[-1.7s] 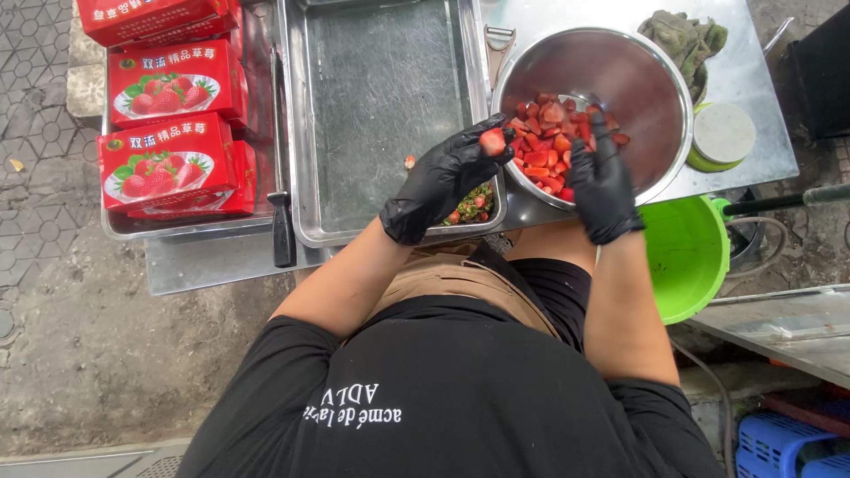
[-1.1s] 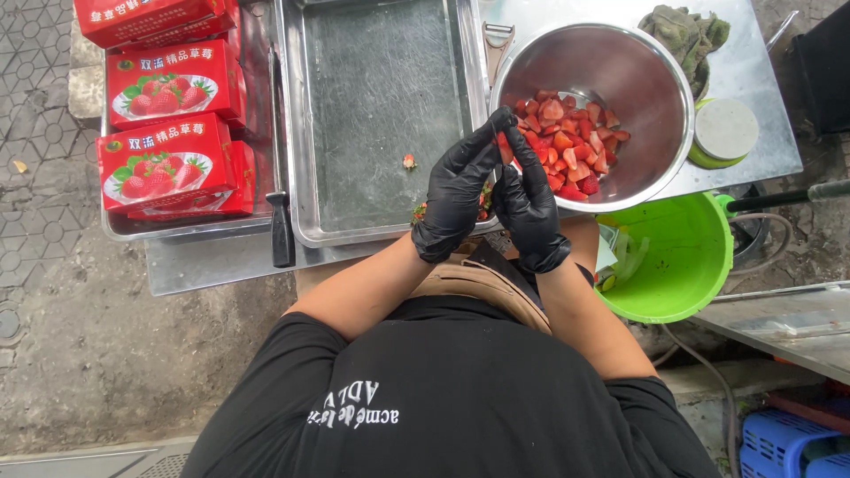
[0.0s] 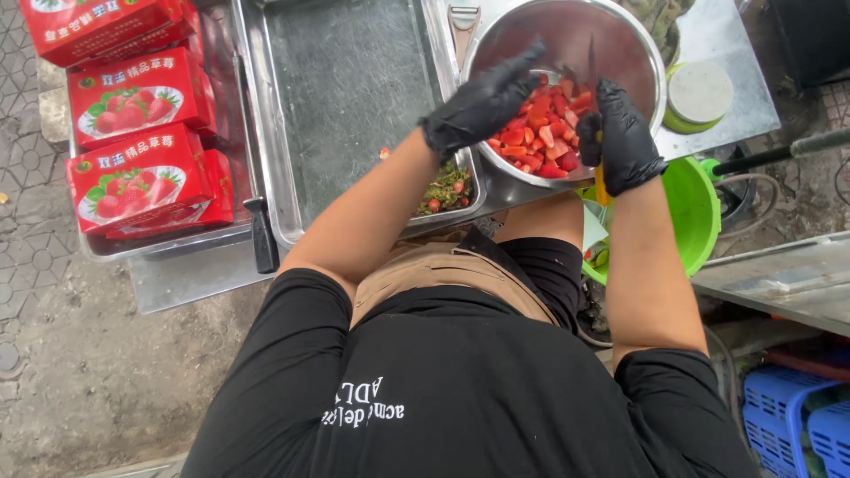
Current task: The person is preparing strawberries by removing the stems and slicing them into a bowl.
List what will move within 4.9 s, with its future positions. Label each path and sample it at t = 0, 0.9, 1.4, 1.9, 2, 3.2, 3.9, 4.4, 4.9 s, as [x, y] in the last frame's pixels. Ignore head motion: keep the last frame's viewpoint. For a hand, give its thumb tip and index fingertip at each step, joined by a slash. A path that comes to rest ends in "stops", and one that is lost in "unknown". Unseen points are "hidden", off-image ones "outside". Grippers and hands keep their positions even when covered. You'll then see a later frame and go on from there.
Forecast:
yellow-handled knife: [596, 126] [603, 142] [619, 156] [631, 167] [613, 176] hidden hidden hidden hidden
red strawberry box lid: [100, 19] [100, 19] [100, 19] [91, 53] [85, 37] [339, 112] [335, 117] [345, 145] [341, 149]
white box tray of strawberries: hidden hidden hidden hidden hidden [332, 131] [326, 138] [335, 164] [330, 169]
left hand: [534, 85]/[539, 44] [441, 172]/[447, 155] [89, 35]/[46, 33] [58, 81]/[68, 105] [46, 72]/[58, 87] [258, 83]/[296, 67] [260, 96]/[311, 73] [278, 98]/[315, 73] [270, 105]/[300, 67]
right hand: [614, 86]/[596, 98] [623, 112]/[594, 97] unknown

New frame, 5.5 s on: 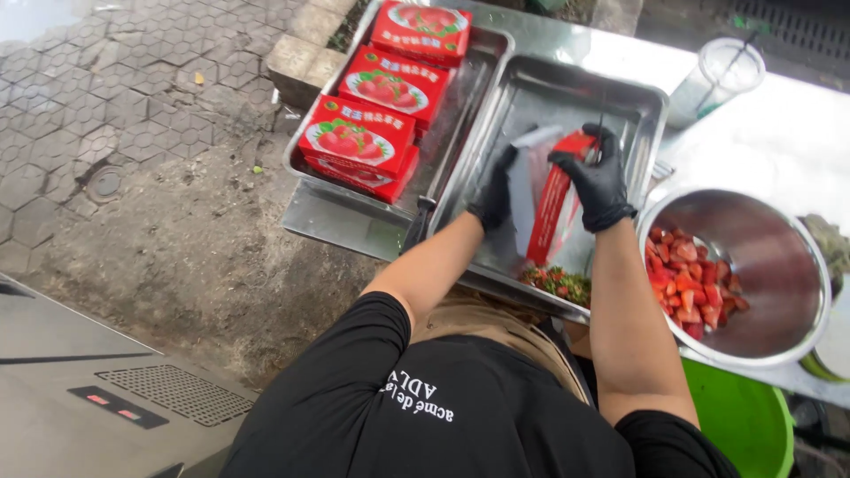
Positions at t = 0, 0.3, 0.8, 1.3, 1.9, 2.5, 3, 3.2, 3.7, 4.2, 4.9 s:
yellow-handled knife: [598, 143] [619, 212] [664, 208] [665, 216] [655, 219] [655, 220] [655, 221] [655, 221] [662, 220] [715, 337] outside
red strawberry box lid: [558, 199] [578, 208] [614, 222] [615, 223] [612, 224] [614, 222] [615, 223] [617, 222] [626, 222] [701, 268] [738, 453]
translucent plastic liner sheet: hidden [527, 175] [534, 191] [535, 191] [534, 185] [535, 186] [539, 187] [550, 177] hidden hidden hidden
left hand: [514, 144]/[536, 132] [499, 151]/[516, 155] [512, 228]/[524, 177] [512, 207]/[518, 199] [518, 219]/[532, 226] [514, 213]/[528, 208] [517, 207]/[516, 202] [539, 171]/[540, 174] [610, 199]/[617, 191] [611, 340]/[663, 338] [585, 307]/[622, 293]
right hand: [556, 164]/[582, 135] [602, 168]/[621, 147] [644, 202]/[671, 171] [637, 210]/[669, 181] [633, 211]/[663, 181] [631, 213]/[662, 181] [628, 214]/[661, 182] [629, 213]/[660, 184] [622, 231]/[668, 184] [669, 322]/[722, 300] [689, 477]/outside

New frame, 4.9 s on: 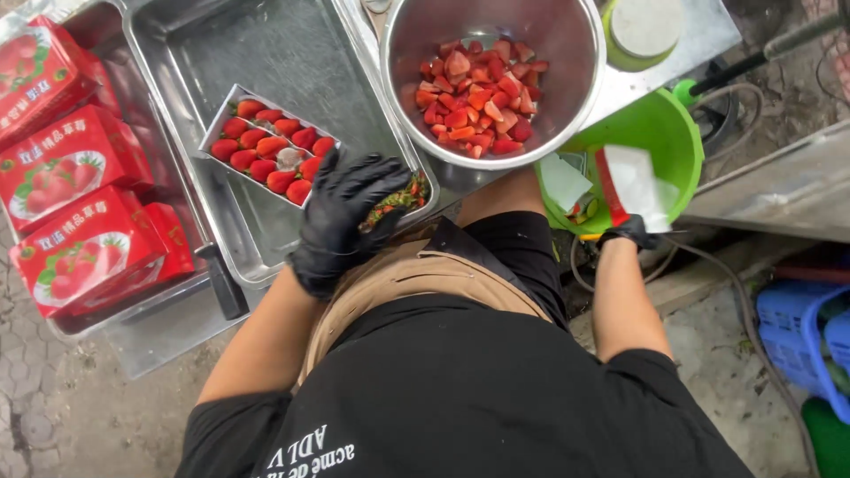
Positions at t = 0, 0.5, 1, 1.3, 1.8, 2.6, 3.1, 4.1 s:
yellow-handled knife: [630, 235] [607, 241] [649, 254] [643, 235] [674, 187] [570, 134] [665, 213] [657, 191]
red strawberry box lid: [630, 186] [532, 200] stops
strawberry with gray mold: [270, 117] [275, 119] [279, 121] [281, 122] [262, 98] [522, 109] [641, 182] hidden
left hand: [397, 211]/[408, 175] [274, 123]/[271, 112] [294, 130]/[281, 111] [293, 139]/[286, 111] [261, 95]/[256, 86] [495, 107]/[506, 96] [299, 134]/[291, 121] [308, 111]/[299, 98]
right hand: [639, 203]/[644, 204] [595, 229]/[596, 231] [643, 232]/[638, 230] [637, 210]/[639, 205] [684, 159]/[696, 145] [515, 129]/[586, 91] [646, 186]/[691, 180] [634, 173]/[679, 149]

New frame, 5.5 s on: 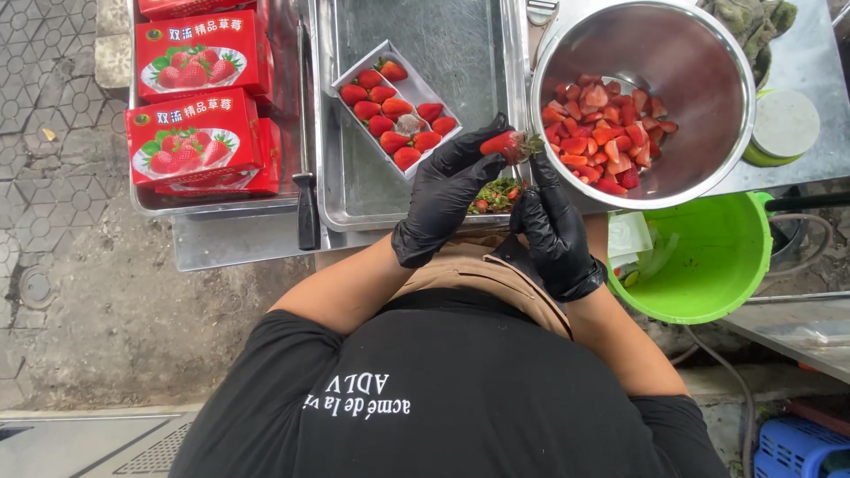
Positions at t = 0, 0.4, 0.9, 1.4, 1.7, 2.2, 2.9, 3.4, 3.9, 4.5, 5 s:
yellow-handled knife: [523, 189] [526, 183] [538, 204] [527, 193] [515, 204] [513, 199] [507, 201] [500, 189] [499, 185] [501, 166] [500, 180]
strawberry with dark leafy top: [503, 145] [511, 161] [486, 166] [485, 165] [478, 200] stops
round red strawberry: [429, 112] [429, 112] [429, 112] [429, 112] [429, 112] [429, 112] [428, 103] [455, 100] [477, 153] [482, 170] [470, 155]
left hand: [495, 163]/[499, 126] [503, 177]/[506, 145] [461, 168]/[495, 141] [469, 171]/[485, 141] [474, 209]/[472, 180] [411, 111]/[405, 92] [428, 109]/[422, 89] [441, 104]/[460, 87] [471, 167]/[478, 139] [474, 182]/[480, 157] [463, 168]/[475, 140]
right hand: [527, 200]/[535, 153] [521, 181]/[524, 155] [545, 177]/[535, 180] [525, 213]/[531, 168] [518, 207]/[523, 166] [512, 215]/[517, 172] [499, 213]/[514, 163] [506, 201]/[512, 157] [504, 195]/[505, 156] [504, 179]/[500, 161] [511, 199]/[507, 165]

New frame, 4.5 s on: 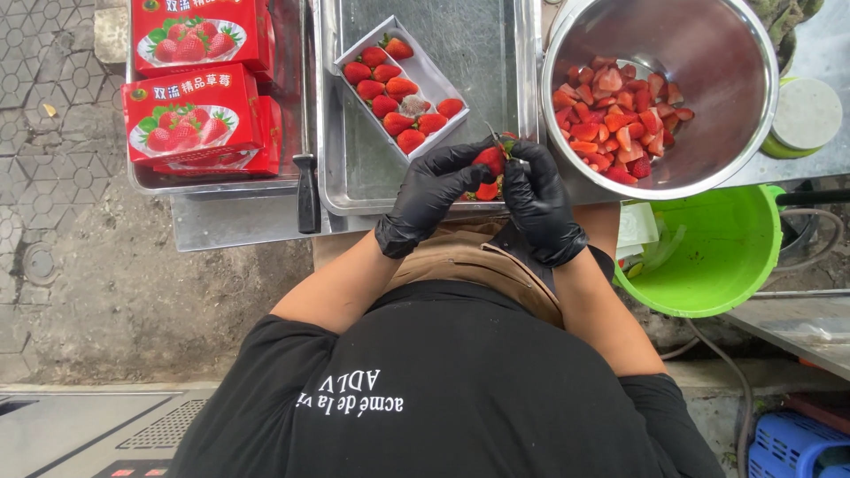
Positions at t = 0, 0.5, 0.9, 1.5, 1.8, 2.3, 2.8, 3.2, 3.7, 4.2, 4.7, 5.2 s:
yellow-handled knife: [507, 157] [506, 171] [505, 176] [522, 171] [528, 172] [508, 169] [521, 150] [543, 157] [664, 136] [649, 129] [558, 155] [565, 151]
round red strawberry: [489, 161] [475, 145] [483, 155] [479, 158] [479, 148] [488, 146] [508, 141] hidden hidden hidden [507, 89] [555, 116]
left hand: [479, 173]/[486, 147] [468, 158]/[481, 129] [481, 167]/[486, 137] [474, 168]/[483, 142] [473, 159]/[480, 122] [486, 162]/[490, 123] [501, 157]/[512, 128] [504, 170]/[515, 145] [423, 103]/[431, 75] [416, 64]/[411, 58] [497, 76]/[515, 64] [551, 105]/[576, 95]
right hand: [510, 170]/[507, 151] [516, 191]/[513, 156] [507, 188]/[509, 144] [521, 172]/[518, 144] [528, 184]/[534, 140] [504, 186]/[506, 149] [519, 152]/[525, 131] [549, 147]/[560, 123] [667, 130]/[673, 80] [650, 135]/[665, 97] [560, 172]/[563, 120] [564, 169]/[573, 115]

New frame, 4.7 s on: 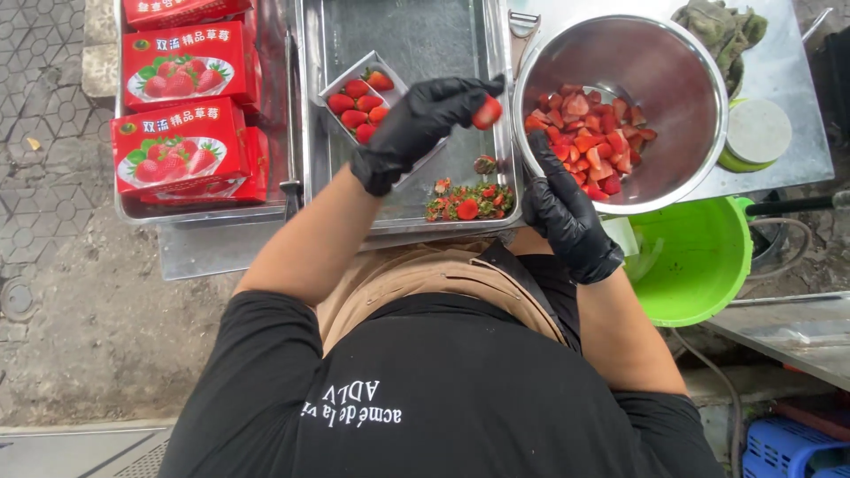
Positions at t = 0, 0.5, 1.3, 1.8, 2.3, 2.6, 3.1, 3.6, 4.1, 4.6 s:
yellow-handled knife: [537, 173] [543, 168] [585, 191] [686, 189] [647, 179] [651, 186] [639, 193] [634, 201] [623, 211] [624, 220]
round red strawberry: [486, 113] [530, 136] [599, 130] hidden hidden hidden hidden hidden hidden hidden
red strawberry with green stem: [387, 116] [387, 116] [387, 116] [387, 116] [387, 116] [385, 113] [379, 111] [449, 82] [461, 73] [461, 73]
orange-red leafy strawberry: [379, 81] [379, 81] [379, 81] [379, 81] [379, 81] [379, 81] [379, 81] [389, 82] [397, 84] [448, 40]
left hand: [476, 101]/[493, 89] [527, 126]/[550, 117] [576, 138]/[593, 111] [507, 81]/[513, 58] [389, 117]/[393, 104] [387, 121]/[384, 107] [381, 129]/[380, 101] [425, 78]/[424, 49] [385, 91]/[380, 79] [432, 120]/[430, 110]
right hand: [539, 188]/[540, 139] [543, 185]/[549, 135] [588, 139]/[593, 123] [694, 143]/[711, 120] [652, 159]/[673, 120] [654, 169]/[675, 130] [643, 177]/[661, 133] [634, 190]/[651, 142] [623, 202]/[637, 153] [622, 204]/[631, 157]

